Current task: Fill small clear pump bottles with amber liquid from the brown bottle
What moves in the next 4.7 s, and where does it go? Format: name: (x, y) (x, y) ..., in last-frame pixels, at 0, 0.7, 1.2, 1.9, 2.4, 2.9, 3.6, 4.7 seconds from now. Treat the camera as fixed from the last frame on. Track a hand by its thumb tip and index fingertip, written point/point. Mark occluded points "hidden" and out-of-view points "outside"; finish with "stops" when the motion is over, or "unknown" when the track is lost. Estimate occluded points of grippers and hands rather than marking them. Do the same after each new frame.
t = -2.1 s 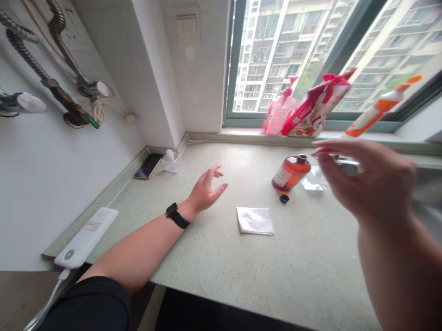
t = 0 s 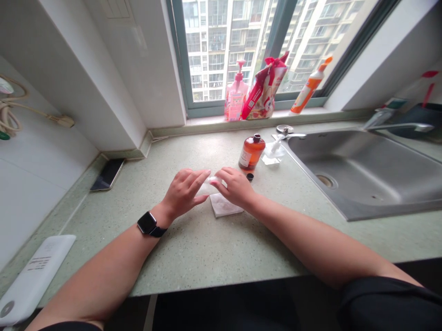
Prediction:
small clear square bottle: (206, 186) (206, 187) (200, 182) (203, 182) (203, 180) (206, 181) (205, 182) (195, 174)
white pump head with tube: hidden hidden (212, 174) (215, 175) (215, 174) (216, 177) hidden (248, 156)
left hand: (209, 193)/(212, 173) (210, 194)/(211, 173) (207, 190)/(203, 166) (208, 191)/(204, 167) (207, 188)/(206, 168) (207, 189)/(209, 171) (207, 189)/(210, 171) (199, 183)/(195, 162)
right hand: (209, 182)/(215, 183) (210, 182)/(211, 166) (216, 183)/(216, 158) (211, 185)/(214, 160) (212, 185)/(218, 170) (210, 186)/(216, 172) (212, 184)/(209, 177) (245, 162)/(244, 156)

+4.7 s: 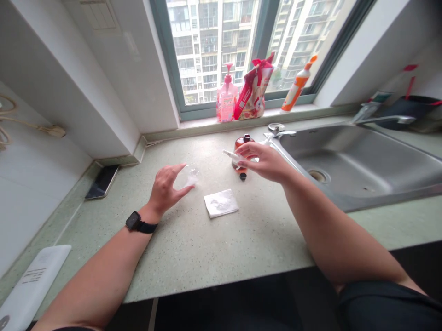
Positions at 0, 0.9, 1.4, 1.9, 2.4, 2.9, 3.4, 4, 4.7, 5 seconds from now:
small clear square bottle: (186, 177) (183, 176) (183, 175) (187, 176) (195, 180) (198, 180) (199, 180) (202, 182) (197, 184) (197, 184)
white pump head with tube: (235, 157) (260, 174) (257, 175) stops
brown bottle of amber liquid: (242, 151) (242, 151) (242, 151) (242, 151) (242, 153) (238, 155) (226, 155) (221, 162) stops
left hand: (192, 186)/(186, 165) (189, 184)/(183, 164) (188, 183)/(182, 164) (191, 185)/(184, 165) (195, 188)/(190, 168) (197, 190)/(190, 168) (197, 192)/(192, 175) (203, 195)/(196, 176) stops
right hand: (235, 163)/(234, 157) (263, 179)/(261, 177) (262, 179)/(260, 178) unknown

